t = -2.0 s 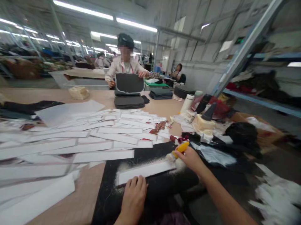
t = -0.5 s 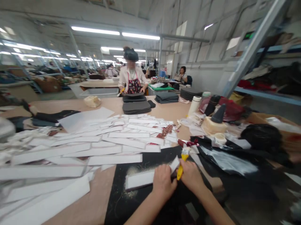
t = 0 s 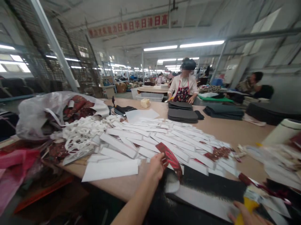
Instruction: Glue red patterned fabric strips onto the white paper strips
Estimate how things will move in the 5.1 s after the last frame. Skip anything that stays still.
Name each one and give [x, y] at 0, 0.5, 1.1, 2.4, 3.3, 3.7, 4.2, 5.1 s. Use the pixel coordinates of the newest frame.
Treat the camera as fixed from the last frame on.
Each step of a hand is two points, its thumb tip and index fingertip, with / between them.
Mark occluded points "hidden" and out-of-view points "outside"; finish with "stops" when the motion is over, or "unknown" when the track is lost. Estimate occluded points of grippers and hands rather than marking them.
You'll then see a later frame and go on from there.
yellow-handled glue brush: hidden hidden [181, 177] [220, 188] [141, 167] [139, 172] [141, 169] [252, 207]
red patterned fabric strip: [169, 159] [135, 123] [145, 150] stops
white paper strip: [111, 169] [111, 169] [111, 169] [111, 169] [113, 168] [116, 168] [113, 170] [204, 201]
left hand: [165, 154]/[164, 155] [133, 130]/[133, 128] [173, 202]/[177, 199] [141, 175]/[142, 172] [132, 174]/[134, 173] [88, 168]/[88, 172] [82, 169]/[81, 167] [168, 187]/[167, 190]

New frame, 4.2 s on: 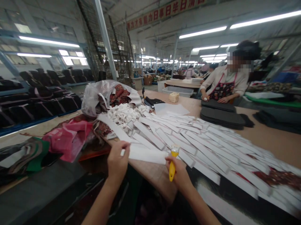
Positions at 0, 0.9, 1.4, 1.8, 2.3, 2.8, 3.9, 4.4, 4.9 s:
yellow-handled glue brush: [173, 162] outside outside outside outside outside [209, 178] outside outside
white paper strip: [147, 154] outside outside [248, 222] [253, 222] outside stops
left hand: [129, 146]/[128, 145] [199, 190]/[198, 192] [199, 190]/[198, 193] [199, 189]/[196, 192] [208, 198]/[209, 196] [213, 214]/[217, 210] outside outside outside
right hand: [169, 165]/[167, 159] outside outside outside outside/[270, 218] outside [211, 176]/[213, 180] unknown

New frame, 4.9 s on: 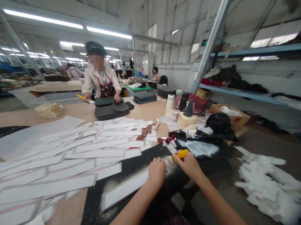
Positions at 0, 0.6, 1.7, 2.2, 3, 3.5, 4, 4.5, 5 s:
yellow-handled glue brush: [179, 155] [167, 158] [161, 162] [145, 170] [107, 188] [111, 181] [120, 185] [165, 156] [142, 171]
left hand: [163, 165]/[164, 166] [155, 164]/[157, 165] unknown
right hand: [175, 154]/[174, 155] [168, 162]/[161, 157] [159, 168]/[156, 163] unknown

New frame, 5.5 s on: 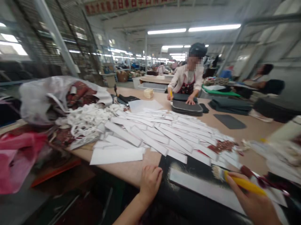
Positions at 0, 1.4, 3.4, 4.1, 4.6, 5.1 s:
yellow-handled glue brush: [237, 181] [142, 159] [264, 204] [248, 195] [246, 195] [250, 197]
white paper strip: [117, 156] outside [205, 184] [203, 188] [202, 188] [200, 186]
left hand: [158, 171]/[160, 170] outside [179, 169]/[176, 169] [173, 172]/[171, 174] stops
right hand: [233, 180]/[228, 177] [144, 161]/[139, 160] [248, 203]/[243, 191] [237, 197]/[234, 188] [234, 196]/[232, 187] [246, 202]/[239, 188]

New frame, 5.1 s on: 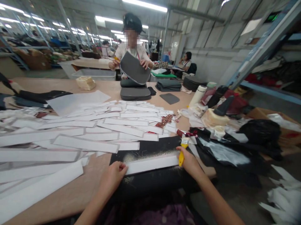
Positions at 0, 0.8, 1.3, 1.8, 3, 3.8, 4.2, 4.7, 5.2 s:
yellow-handled glue brush: [182, 151] [166, 161] [206, 147] [254, 149] [129, 153] [191, 153] [196, 155] [199, 159] [189, 163]
left hand: [125, 166]/[124, 170] [136, 179]/[140, 171] unknown
right hand: [181, 156]/[177, 149] [167, 157]/[163, 157] [203, 144]/[199, 145] [248, 146]/[248, 146] [125, 157]/[125, 157] [188, 152]/[187, 152] [194, 156]/[193, 158] [197, 157]/[192, 151] [187, 163]/[182, 155]

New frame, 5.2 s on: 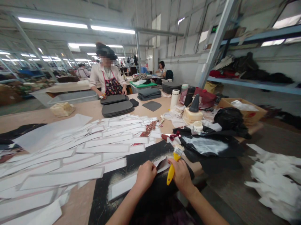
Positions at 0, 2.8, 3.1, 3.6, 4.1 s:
yellow-handled glue brush: [174, 165] [165, 161] [138, 173] [108, 184] [160, 150]
red patterned fabric strip: [135, 181] [99, 153] hidden hidden hidden
white paper strip: [135, 180] [99, 152] hidden hidden hidden
left hand: [153, 168]/[154, 170] [92, 161]/[94, 156] [114, 206]/[119, 196] stops
right hand: [172, 165]/[166, 159] [168, 162]/[160, 158] [133, 176]/[131, 172] [107, 182]/[112, 180] [153, 156]/[156, 155]

